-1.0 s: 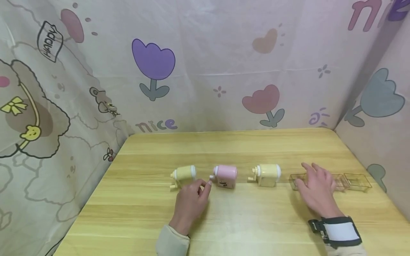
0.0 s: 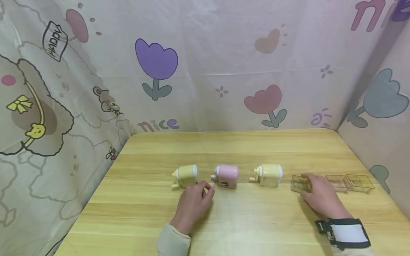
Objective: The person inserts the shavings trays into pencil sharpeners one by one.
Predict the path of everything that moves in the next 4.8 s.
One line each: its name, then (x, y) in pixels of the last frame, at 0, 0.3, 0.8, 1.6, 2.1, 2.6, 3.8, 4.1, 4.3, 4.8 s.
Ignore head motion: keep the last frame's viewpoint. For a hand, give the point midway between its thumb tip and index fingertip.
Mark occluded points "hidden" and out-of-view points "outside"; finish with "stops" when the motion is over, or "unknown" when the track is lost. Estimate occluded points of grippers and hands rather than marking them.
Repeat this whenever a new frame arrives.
clear smoky-yellow shavings tray: (301, 184) (299, 187) (295, 189) (281, 199) (274, 202) (269, 202) (267, 202) stops
right hand: (301, 186) (298, 189) (292, 192) (281, 202) (274, 205) (270, 205) (268, 203) stops

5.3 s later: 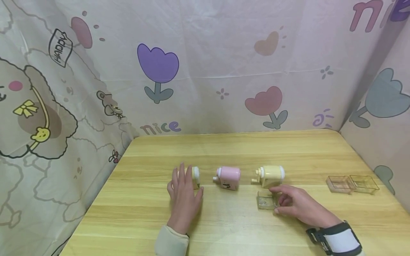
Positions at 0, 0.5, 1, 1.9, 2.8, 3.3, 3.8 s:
clear smoky-yellow shavings tray: (267, 201) (267, 200) (267, 200) (267, 200) (257, 201) (248, 199) (244, 199)
yellow crank pencil sharpener: (190, 176) (191, 180) (197, 184) (221, 193) stops
left hand: (193, 179) (188, 182) (196, 185) (220, 194) stops
right hand: (270, 203) (270, 202) (270, 202) (270, 202) (260, 202) (251, 200) (246, 200)

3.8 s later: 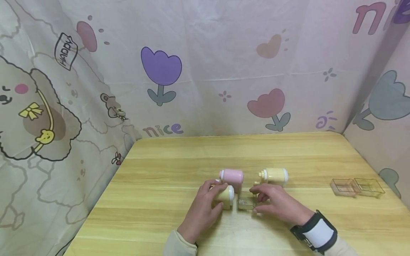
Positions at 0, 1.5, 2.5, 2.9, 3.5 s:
clear smoky-yellow shavings tray: (247, 201) (239, 203) stops
right hand: (249, 203) (239, 204) (236, 203) (235, 204) (233, 204)

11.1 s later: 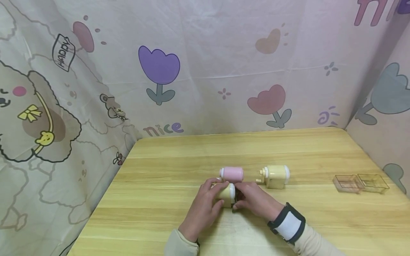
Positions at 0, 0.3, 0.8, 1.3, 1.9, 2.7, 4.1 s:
clear smoky-yellow shavings tray: (234, 203) (234, 203) (233, 203) (233, 204) (233, 204) (233, 204) (205, 191)
yellow crank pencil sharpener: (224, 195) (224, 195) (224, 195) (225, 195) (224, 195) (224, 195) (199, 183)
left hand: (222, 194) (222, 194) (222, 195) (222, 195) (222, 194) (222, 194) (197, 183)
right hand: (227, 203) (227, 203) (228, 202) (228, 202) (227, 201) (225, 200) (290, 199)

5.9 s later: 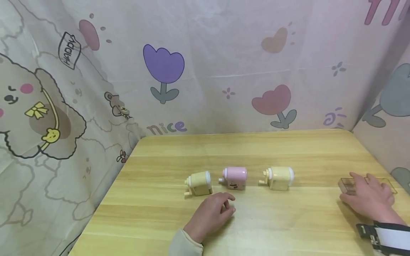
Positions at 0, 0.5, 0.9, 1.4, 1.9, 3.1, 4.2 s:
right hand: (348, 184) (353, 183) (354, 184) (350, 184) (356, 188) (353, 184) (346, 184)

